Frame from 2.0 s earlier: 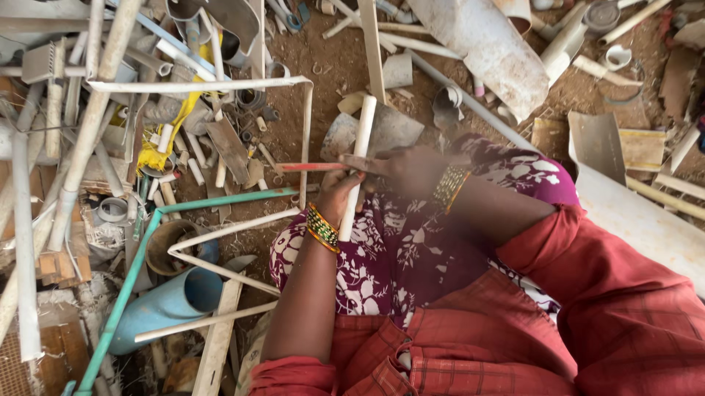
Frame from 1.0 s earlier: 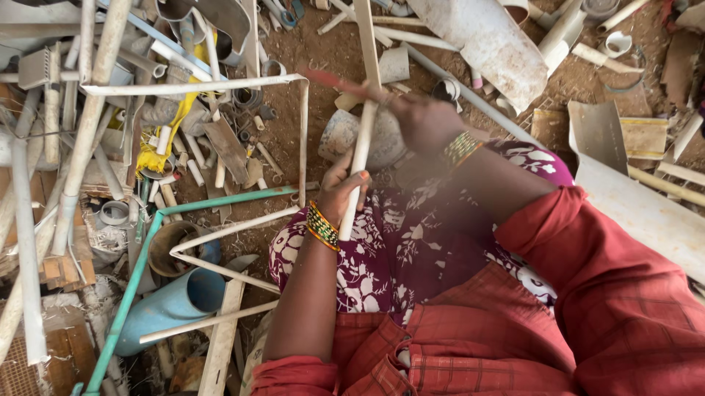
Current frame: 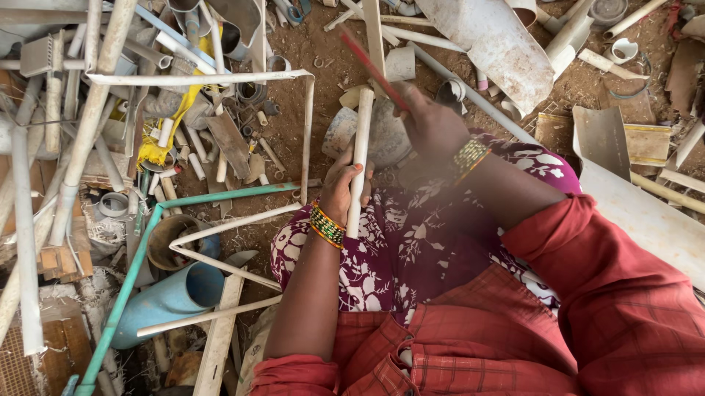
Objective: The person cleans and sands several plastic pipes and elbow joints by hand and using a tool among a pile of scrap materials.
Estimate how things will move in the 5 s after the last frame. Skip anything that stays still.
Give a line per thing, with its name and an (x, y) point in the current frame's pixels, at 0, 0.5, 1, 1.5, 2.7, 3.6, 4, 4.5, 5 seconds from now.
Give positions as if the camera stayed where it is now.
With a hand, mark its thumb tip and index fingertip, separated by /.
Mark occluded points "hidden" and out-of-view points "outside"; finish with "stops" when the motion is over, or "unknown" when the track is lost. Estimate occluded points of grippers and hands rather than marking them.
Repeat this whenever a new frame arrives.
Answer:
short white plastic pipe: (359, 163) (363, 164) (362, 167) (355, 165) (358, 165) (361, 162) (360, 165) (351, 162) (330, 160)
red flat scraping blade: (374, 73) (352, 83) (365, 100) (335, 160) (350, 148) (356, 121) (355, 97) (367, 102) (351, 151)
left hand: (356, 166)/(362, 134) (361, 170)/(365, 135) (360, 172)/(362, 139) (354, 162)/(359, 157) (367, 173)/(364, 147) (367, 166)/(367, 150) (369, 166)/(365, 147) (362, 156)/(359, 144) (342, 151)/(330, 132)
right hand: (402, 108)/(392, 84) (405, 101)/(374, 81) (399, 137)/(374, 104) (389, 166)/(357, 150) (405, 139)/(371, 118) (404, 150)/(376, 131) (410, 143)/(385, 112) (396, 125)/(378, 118) (382, 161)/(371, 156)

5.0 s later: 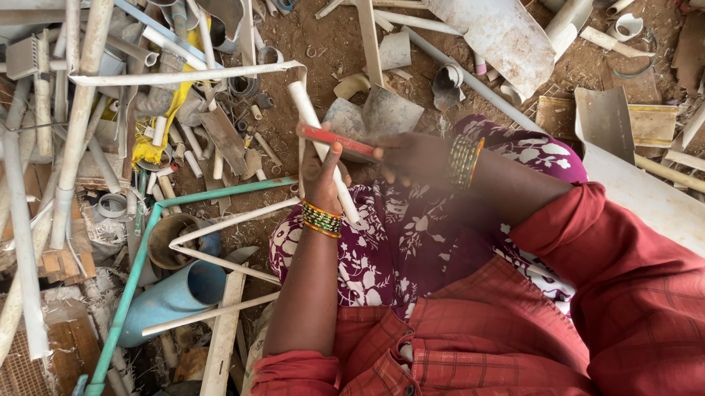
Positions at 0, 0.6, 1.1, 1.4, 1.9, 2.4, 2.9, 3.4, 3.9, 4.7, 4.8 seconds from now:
short white plastic pipe: (326, 154) (303, 151) (349, 165) (349, 169) (344, 163) (345, 169) (344, 177) (311, 148) (328, 150) (305, 144) (305, 144)
red flat scraping blade: (346, 144) (337, 148) (328, 144) (358, 90) (321, 139) (345, 87) (342, 87) (349, 102) (364, 91) (377, 104) (363, 127)
left hand: (337, 144)/(325, 125) (308, 139)/(300, 122) (357, 158)/(361, 146) (356, 166)/(352, 127) (346, 156)/(351, 134) (345, 164)/(352, 130) (345, 170)/(356, 134) (325, 143)/(316, 135) (330, 153)/(324, 146) (287, 150)/(290, 144) (289, 149)/(294, 142)
right hand: (378, 153)/(367, 149) (390, 182)/(366, 152) (401, 164)/(365, 142) (412, 142)/(370, 98) (396, 155)/(349, 125) (416, 145)/(386, 116) (400, 152)/(381, 107) (383, 144)/(368, 104) (399, 151)/(381, 100) (404, 152)/(379, 98) (392, 168)/(360, 120)

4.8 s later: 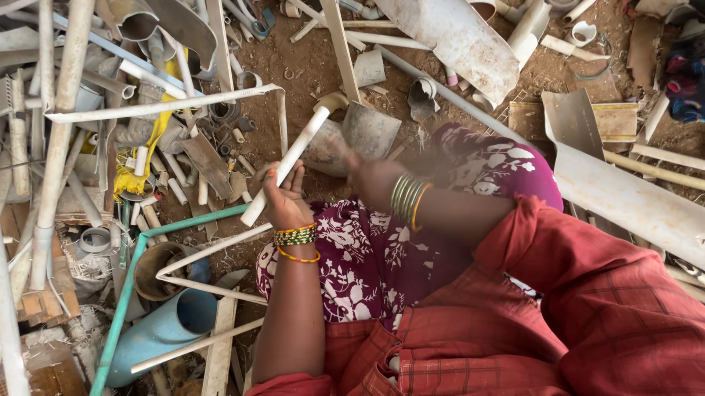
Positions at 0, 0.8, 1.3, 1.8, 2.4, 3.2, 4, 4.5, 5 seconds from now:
short white plastic pipe: (285, 166) (298, 159) (310, 152) (329, 154) (333, 160) (331, 159) (308, 147) (281, 174) (258, 196)
red flat scraping blade: (340, 146) (337, 131) (290, 146) (346, 129) (327, 124) (319, 126) (350, 122) (341, 144) (355, 134)
left hand: (269, 172)/(274, 165) (279, 166)/(283, 163) (300, 163)/(296, 159) (330, 164)/(323, 159) (343, 162)/(337, 160) (339, 157)/(337, 163) (315, 148)/(307, 144) (301, 149)/(295, 152) (289, 154)/(291, 149)
right hand: (371, 183)/(337, 139) (379, 174)/(341, 130) (362, 196)/(338, 169) (361, 172)/(349, 134) (361, 142)/(319, 116) (350, 134)/(322, 124) (370, 143)/(341, 111) (362, 159)/(348, 134) (358, 148)/(350, 129)

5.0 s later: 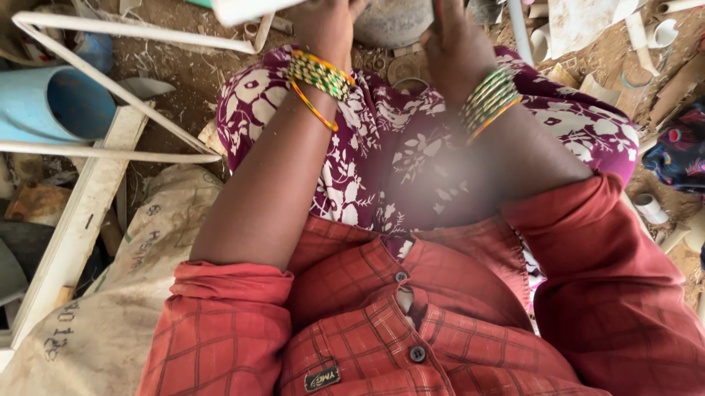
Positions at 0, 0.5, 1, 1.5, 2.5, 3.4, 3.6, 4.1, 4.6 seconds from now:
short white plastic pipe: (259, 6) (309, 3) outside outside outside outside outside outside outside
red flat scraping blade: (436, 11) (420, 13) (440, 7) (460, 2) outside outside outside outside outside
left hand: outside outside outside outside outside (432, 43)/(436, 3) (422, 45)/(417, 7) (418, 50)/(411, 42) (424, 46)/(416, 29)
right hand: (426, 32)/(436, 0) (413, 34)/outside (426, 15)/outside (435, 15)/outside (426, 32)/outside outside (423, 81)/(441, 53) (442, 66)/(433, 46) (441, 47)/outside

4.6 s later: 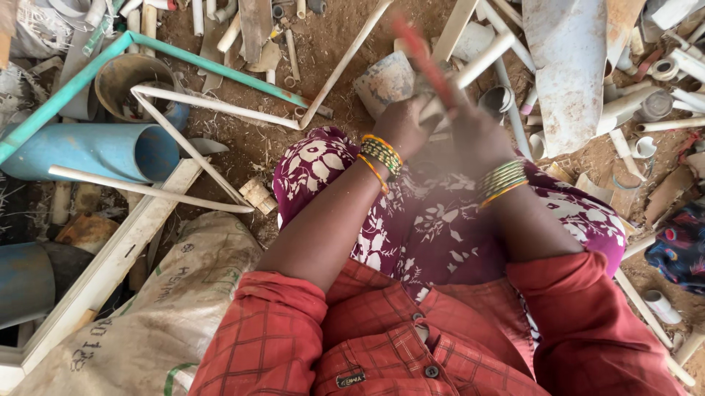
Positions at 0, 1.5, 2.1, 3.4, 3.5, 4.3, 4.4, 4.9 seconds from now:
short white plastic pipe: (466, 76) (465, 91) (470, 92) (427, 100) (429, 100) (437, 101) (441, 92) (441, 100)
red flat scraping blade: (424, 61) (481, 39) (432, 72) (494, 37) (461, 50) (420, 84) (466, 79) (494, 21)
left hand: (439, 118)/(433, 105) (441, 130)/(439, 97) (455, 133)/(441, 111) (427, 120)/(429, 91) (428, 118)/(431, 90) (429, 125)/(429, 100) (426, 126)/(429, 98) (425, 128)/(432, 94)
right hand: (452, 120)/(461, 83) (484, 103)/(496, 61) (461, 120)/(460, 75) (468, 126)/(508, 61) (452, 144)/(491, 72) (456, 154)/(459, 88) (466, 137)/(472, 74) (492, 120)/(514, 59)

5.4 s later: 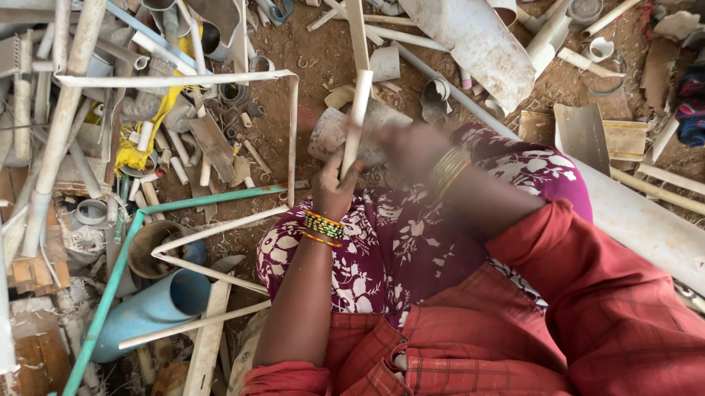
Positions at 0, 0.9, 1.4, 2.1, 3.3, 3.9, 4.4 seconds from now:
short white plastic pipe: (354, 132) (345, 154) (343, 152) (343, 160) (354, 160) (349, 159) (344, 152)
red flat scraping blade: (344, 126) (310, 158) (310, 137) (313, 165) (326, 113) (344, 130) (355, 64)
left hand: (358, 163)/(352, 148) (354, 176)/(353, 157) (347, 182)/(347, 145) (342, 180)/(353, 152) (353, 184)/(356, 151) (343, 179)/(355, 142) (347, 181)/(347, 141)
right hand: (386, 150)/(356, 125) (366, 168)/(336, 158) (394, 168)/(362, 145) (374, 168)/(367, 155) (379, 134)/(369, 123) (379, 143)/(349, 125) (390, 106)/(380, 67)

